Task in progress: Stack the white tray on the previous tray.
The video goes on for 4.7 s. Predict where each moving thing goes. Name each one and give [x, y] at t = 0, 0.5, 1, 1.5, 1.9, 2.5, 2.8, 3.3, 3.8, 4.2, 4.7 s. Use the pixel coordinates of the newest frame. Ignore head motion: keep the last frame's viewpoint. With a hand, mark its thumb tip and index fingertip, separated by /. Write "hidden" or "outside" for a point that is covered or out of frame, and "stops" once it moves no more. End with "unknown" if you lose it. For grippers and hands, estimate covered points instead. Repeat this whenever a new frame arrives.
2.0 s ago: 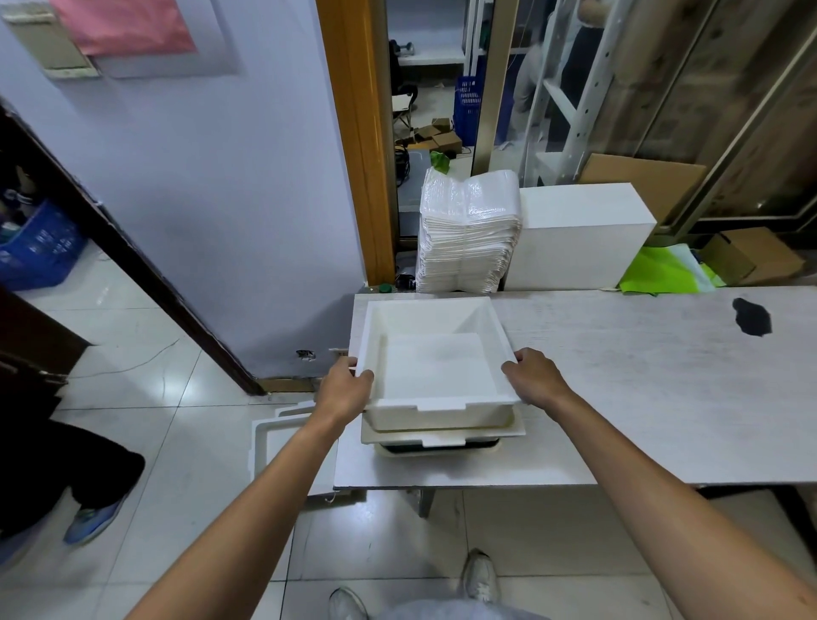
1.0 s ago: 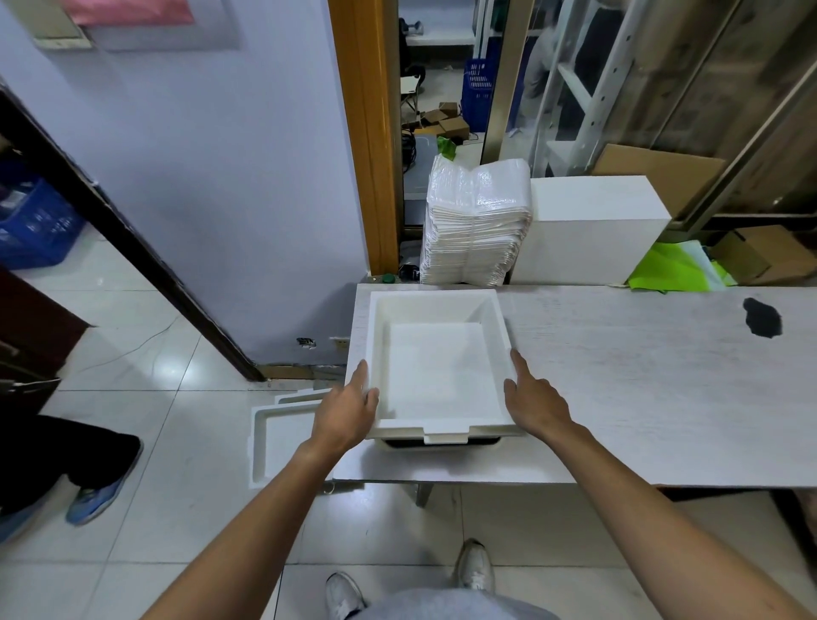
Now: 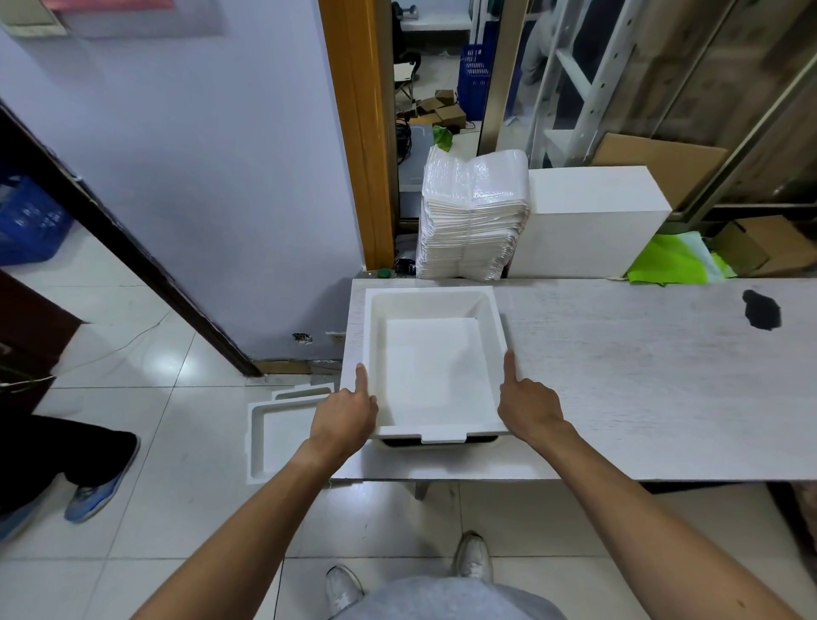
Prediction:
white plastic tray: [434, 363] [435, 362] [432, 364] [439, 381] stops
white plastic tray: [283, 433] [283, 433] [283, 433] [283, 433] [283, 433] [283, 433] [283, 433] [283, 433] [265, 442] [256, 437] [251, 433]
left hand: [369, 392]/[356, 358] [377, 397]/[355, 359] [362, 379]/[343, 349] [298, 378]/[279, 358] [239, 411]/[225, 398] [202, 437]/[197, 442] [235, 458]/[230, 463] [258, 471]/[250, 472] [255, 477]/[249, 475] [242, 470]/[237, 465] [233, 462]/[230, 459]
right hand: [516, 391]/[524, 346] [517, 398]/[520, 348] [488, 371]/[504, 332] [378, 372]/[382, 334] [302, 393]/[307, 364] [289, 393]/[298, 374] [307, 409]/[319, 395] [326, 446]/[335, 445] [331, 447]/[333, 450] [330, 442]/[333, 447] [327, 438]/[328, 442]

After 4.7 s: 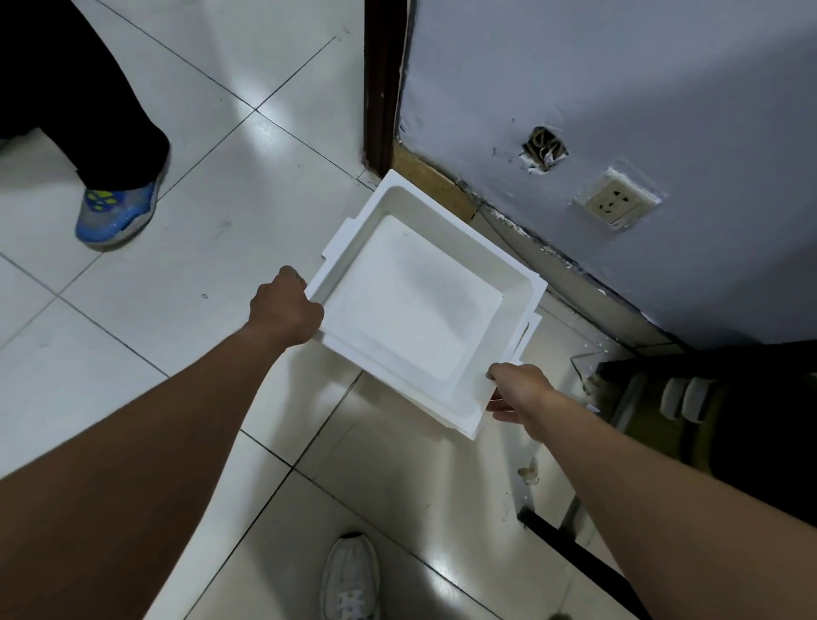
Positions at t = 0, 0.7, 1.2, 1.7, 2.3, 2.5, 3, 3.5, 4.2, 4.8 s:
white plastic tray: [424, 298] [486, 243] hidden hidden hidden hidden hidden hidden hidden hidden
left hand: [305, 304]/[300, 292] [143, 355]/[141, 331] unknown
right hand: [494, 377]/[487, 384] [641, 487]/[669, 407] unknown

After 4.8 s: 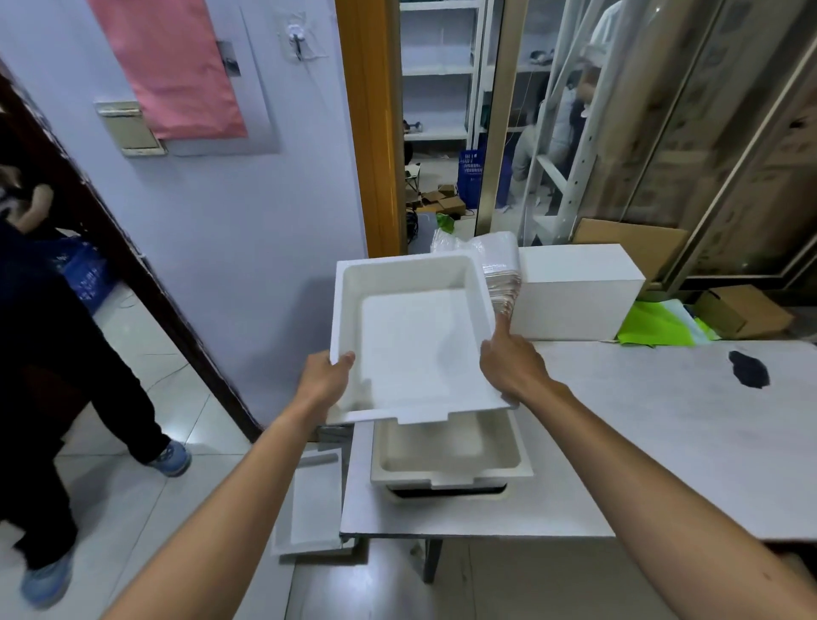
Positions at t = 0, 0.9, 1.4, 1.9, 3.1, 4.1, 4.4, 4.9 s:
white plastic tray: [419, 339] [438, 386] [442, 397] [443, 399] [443, 404] stops
left hand: [349, 351]/[352, 356] [375, 406]/[379, 382] [375, 415]/[378, 410] [378, 422]/[374, 397] [385, 437]/[375, 391] [388, 403]/[376, 377] [385, 407]/[376, 378] [387, 414]/[371, 391]
right hand: [491, 341]/[499, 312] [510, 384]/[508, 352] [512, 399]/[508, 368] [513, 406]/[509, 375] [501, 423]/[509, 381] [495, 403]/[501, 367] [495, 408]/[503, 370] [483, 401]/[502, 377]

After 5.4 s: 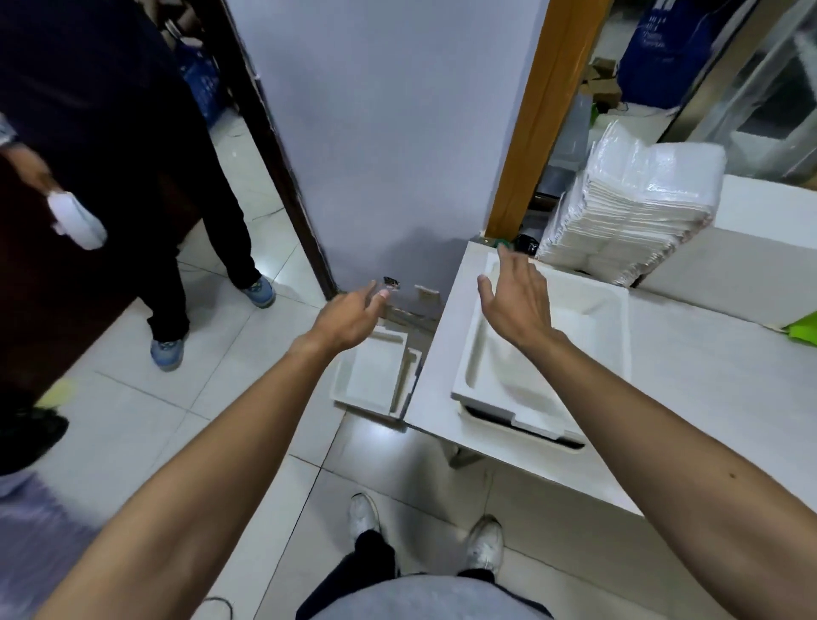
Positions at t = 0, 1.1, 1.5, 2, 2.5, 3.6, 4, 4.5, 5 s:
white plastic tray: [371, 371] [371, 371] [371, 371] [374, 364] [369, 362] [359, 270] [431, 228] [563, 237] [642, 231]
left hand: [385, 290]/[374, 282] [314, 345]/[313, 357] [342, 384]/[339, 378] [336, 385]/[335, 379] [335, 376]/[329, 379] [295, 288]/[295, 294] [347, 238]/[343, 252] [455, 233]/[441, 244] [528, 232]/[536, 224]
right hand: [485, 276]/[504, 248] [378, 358]/[389, 354] [391, 385]/[402, 380] [395, 380]/[405, 378] [399, 373]/[403, 371] [416, 289]/[409, 284] [507, 256]/[493, 246] [650, 277]/[635, 280] [756, 266]/[737, 260]

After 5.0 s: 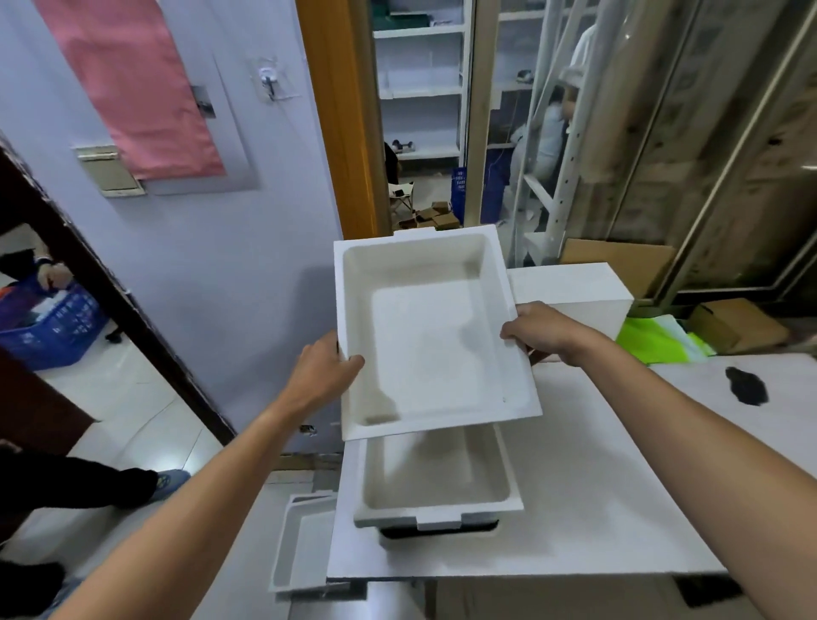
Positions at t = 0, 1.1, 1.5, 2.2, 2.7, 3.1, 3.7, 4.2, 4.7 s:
white plastic tray: [431, 332] [407, 377] [389, 354] [397, 360] [389, 378] [375, 343] [413, 394] [425, 427] [426, 432]
left hand: [354, 358]/[360, 350] [326, 337]/[321, 347] [300, 345]/[300, 356] [306, 359]/[301, 363] [306, 363]/[303, 377] [305, 369]/[307, 372] [343, 414]/[347, 425] [358, 459]/[355, 424] [364, 458]/[358, 426]
right hand: [507, 333]/[499, 332] [467, 308]/[478, 315] [472, 299]/[506, 279] [498, 347]/[487, 338] [466, 314]/[474, 320] [451, 342]/[482, 325] [506, 409]/[501, 371] [508, 439]/[505, 404] [508, 444]/[505, 411]

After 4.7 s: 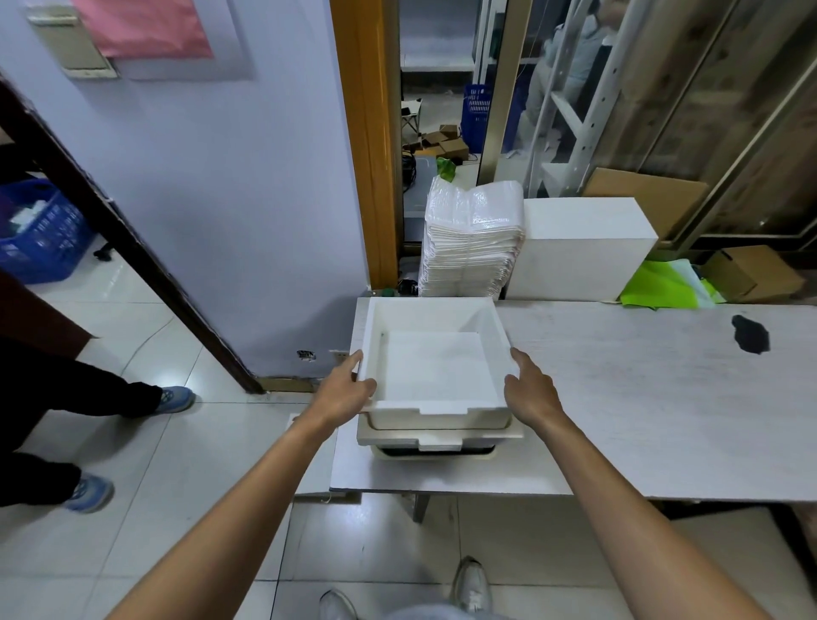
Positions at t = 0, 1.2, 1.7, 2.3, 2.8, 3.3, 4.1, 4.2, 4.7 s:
left hand: [370, 384]/[364, 353] [369, 405]/[359, 363] [369, 406]/[355, 363] [375, 393]/[361, 345] [392, 394]/[364, 352] [388, 388]/[363, 357] [246, 377]/[244, 379] [224, 387]/[222, 389] [217, 436]/[222, 438]
right hand: [515, 377]/[515, 346] [517, 418]/[509, 362] [518, 411]/[506, 361] [488, 376]/[499, 342] [492, 386]/[503, 349] [490, 389]/[504, 353] [341, 355]/[350, 325] [322, 363]/[330, 337] [296, 409]/[312, 396]

